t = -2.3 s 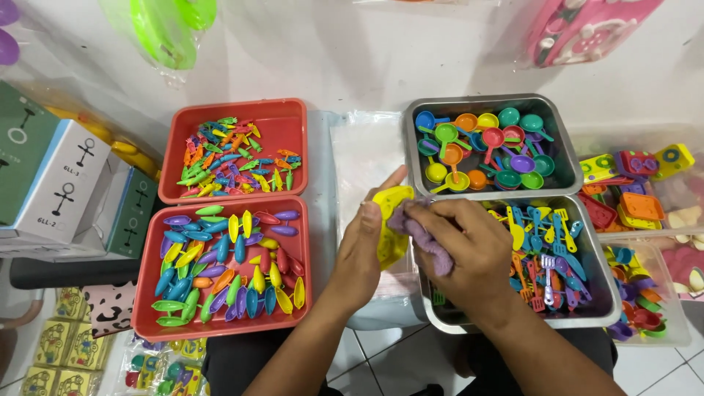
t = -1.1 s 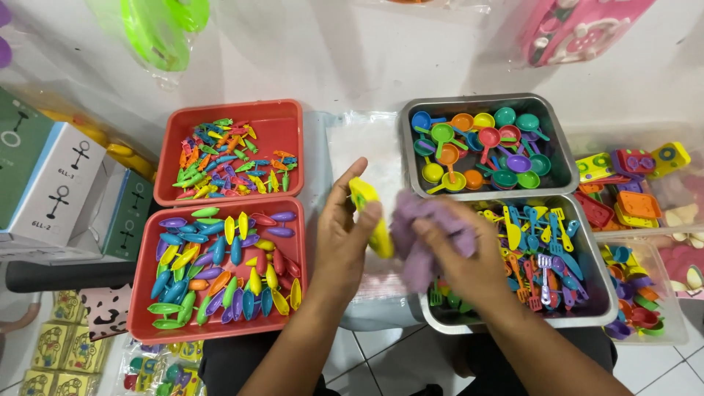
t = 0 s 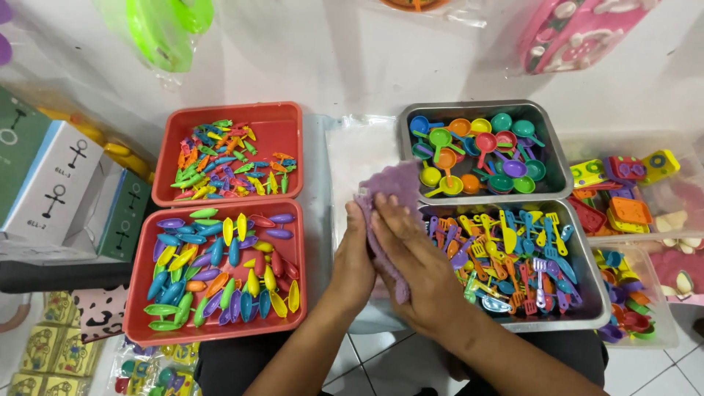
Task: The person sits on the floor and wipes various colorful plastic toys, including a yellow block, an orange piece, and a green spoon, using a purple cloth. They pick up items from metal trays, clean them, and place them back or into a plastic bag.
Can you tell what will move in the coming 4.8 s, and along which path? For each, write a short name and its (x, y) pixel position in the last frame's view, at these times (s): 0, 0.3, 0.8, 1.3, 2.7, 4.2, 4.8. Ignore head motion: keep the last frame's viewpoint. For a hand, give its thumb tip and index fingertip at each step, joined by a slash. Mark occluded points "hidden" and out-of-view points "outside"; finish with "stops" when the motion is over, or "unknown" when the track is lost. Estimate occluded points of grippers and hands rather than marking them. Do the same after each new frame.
purple cloth: (392, 204) (385, 210) (376, 218) (352, 227) (410, 226) (460, 218) (464, 232)
yellow toy stove block with green burners: (369, 210) (361, 207) (348, 203) (327, 209) (340, 221) (374, 190) (379, 165)
left hand: (352, 211)/(391, 206) (344, 213)/(386, 197) (327, 219)/(353, 186) (309, 231)/(341, 193) (307, 188)/(346, 171) (385, 175)/(376, 171) (450, 224)/(433, 149)
right hand: (384, 264)/(374, 215) (386, 272)/(371, 220) (364, 291)/(354, 236) (346, 314)/(335, 252) (449, 208)/(429, 215) (481, 195)/(460, 179) (461, 236)/(453, 208)

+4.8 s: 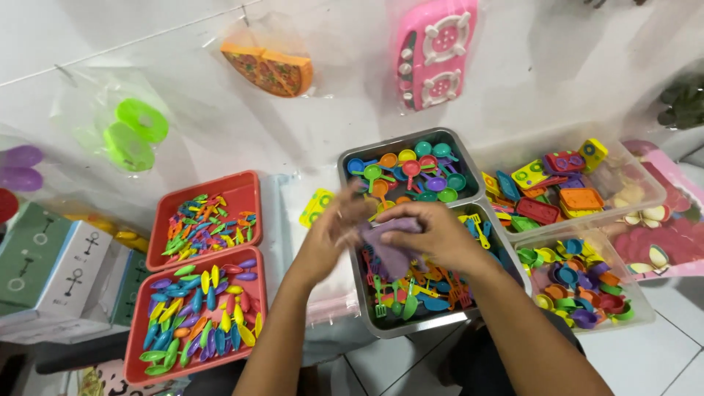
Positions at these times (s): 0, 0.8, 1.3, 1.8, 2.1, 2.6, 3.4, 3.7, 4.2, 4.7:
purple cloth: (389, 242) (317, 241) (312, 238) (307, 234) (326, 216) (336, 213) (331, 214) (336, 215) (329, 215) (336, 212)
small orange toy cup: hidden hidden (623, 281) (623, 275) (661, 244) (362, 209) (351, 217) (363, 215) (358, 216) (357, 216)
left hand: (367, 236)/(356, 181) (316, 253)/(312, 248) unknown
right hand: (386, 246)/(379, 224) (450, 209)/(450, 180) (626, 281)/(629, 275) (628, 279)/(636, 280) (670, 243)/(665, 230) (380, 212)/(352, 186) (352, 235)/(348, 203) (365, 231)/(360, 203) (356, 226)/(358, 197) (355, 232)/(355, 199)

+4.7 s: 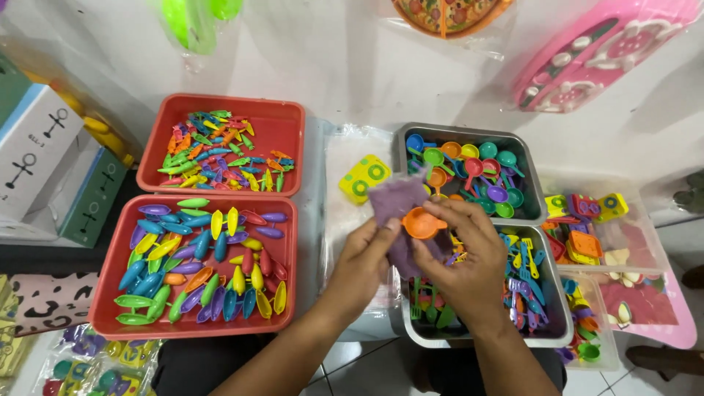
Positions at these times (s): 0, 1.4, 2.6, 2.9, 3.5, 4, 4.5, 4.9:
purple cloth: (398, 211) (403, 228) (394, 227) (395, 224) (402, 231) (396, 224) (393, 224) (400, 228)
small orange toy cup: (421, 222) (433, 227) (406, 244) (403, 248) (419, 236) (410, 260) (418, 245) (418, 229)
left hand: (392, 219)/(414, 228) (394, 245)/(413, 229) (378, 223)/(409, 226) (376, 221)/(410, 227) (401, 233)/(406, 212) (399, 237)/(400, 211) (396, 234)/(398, 214) (404, 244)/(407, 222)
right hand: (412, 239)/(427, 203) (415, 251)/(432, 213) (396, 259)/(402, 226) (394, 267)/(403, 227) (409, 250)/(424, 217) (411, 273)/(413, 267) (434, 260)/(432, 259) (419, 256)/(421, 247)

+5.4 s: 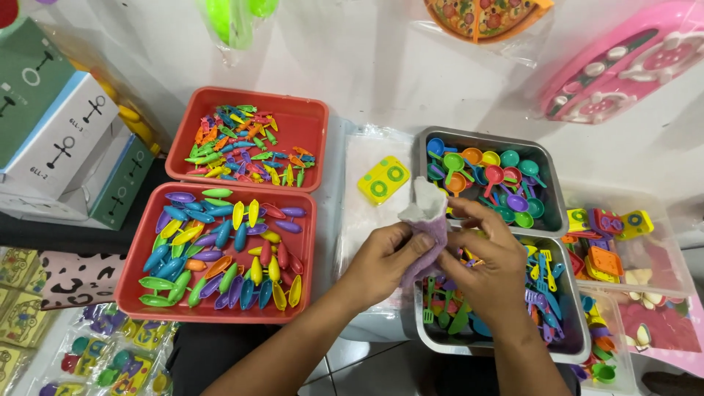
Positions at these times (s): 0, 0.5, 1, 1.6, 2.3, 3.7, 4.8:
purple cloth: (426, 228) (422, 229) (433, 221) (298, 165) (376, 169) (394, 175) (435, 203)
small orange toy cup: (446, 232) (453, 235) (465, 236) (387, 156) (398, 150) stops
left hand: (431, 236)/(428, 253) (424, 244)/(424, 255) (421, 240)/(425, 233) (250, 135)/(316, 140) (392, 201)/(379, 186) (401, 183)/(398, 200) (430, 205)/(424, 217)
right hand: (431, 247)/(438, 241) (446, 252)/(449, 219) (455, 237)/(458, 213) (396, 151)/(399, 146) (493, 166)/(502, 159) (516, 172)/(513, 154) (484, 199)/(497, 183)

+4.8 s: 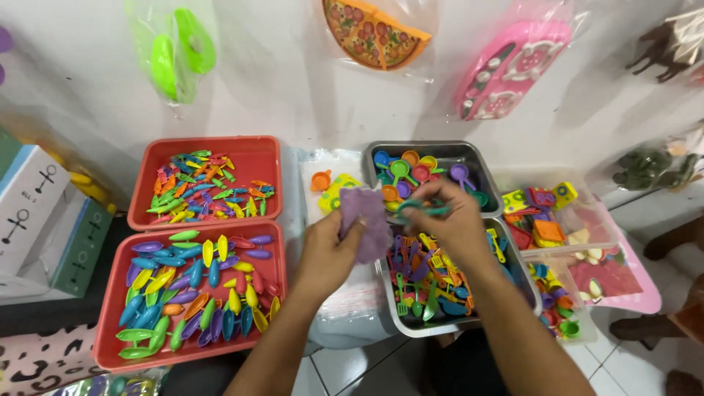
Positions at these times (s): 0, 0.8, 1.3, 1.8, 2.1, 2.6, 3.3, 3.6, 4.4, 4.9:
purple cloth: (364, 222) (363, 227) (364, 230) (388, 261) (371, 237) (362, 232) (364, 241) (390, 272) (383, 248) (349, 236)
teal toy frying pan: (416, 209) (386, 216) hidden hidden hidden (368, 223) hidden hidden hidden (364, 224)
left hand: (360, 225)/(358, 236) (371, 230)/(366, 249) (363, 241)/(368, 230) (366, 264)/(370, 259) (363, 245)/(359, 244) (355, 244)/(365, 252) (352, 253)/(353, 240) (375, 275)/(378, 263) (369, 252)/(365, 254) (350, 244)/(355, 246)
right hand: (406, 210)/(414, 194) (391, 235)/(381, 225) (387, 243)/(375, 242) (406, 271)/(394, 261) (394, 256)/(388, 244) (376, 259)/(370, 241) (395, 265)/(389, 265) (407, 283)/(407, 285) (402, 255)/(400, 237) (373, 265)/(372, 261)

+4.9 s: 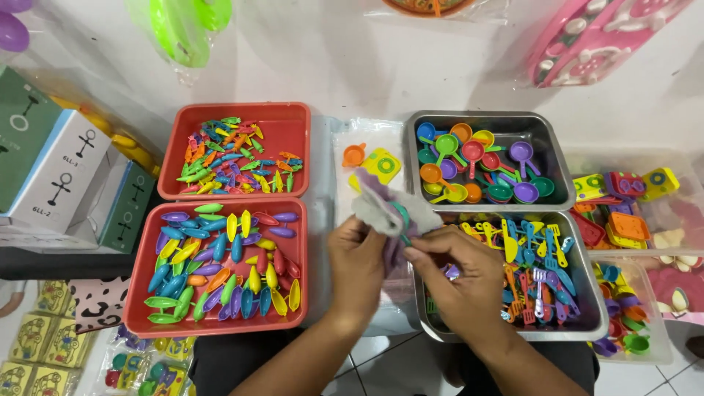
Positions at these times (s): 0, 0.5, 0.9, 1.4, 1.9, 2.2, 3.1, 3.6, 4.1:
purple cloth: (387, 217) (397, 213) (429, 237) (310, 181) (315, 169) (315, 163) (349, 184) (390, 220) (416, 229)
teal toy frying pan: (401, 218) (407, 217) (410, 216) (415, 215) (384, 177) stops
yellow toy utensil set: hidden hidden hidden hidden hidden hidden (490, 208) (425, 218) (448, 236)
left hand: (388, 227)/(393, 230) (403, 215)/(397, 237) (422, 257)/(398, 264) (266, 153)/(321, 157) (319, 155)/(310, 143) (342, 170)/(321, 149) (354, 178)/(355, 166) (417, 230)/(409, 235) (427, 232)/(415, 253)
right hand: (411, 257)/(411, 252) (427, 231)/(438, 205) (457, 241)/(460, 222) (422, 204)/(421, 191) (453, 170)/(453, 160) (482, 255)/(467, 236) (505, 223)/(514, 214) (430, 233)/(446, 207) (462, 228)/(465, 213)

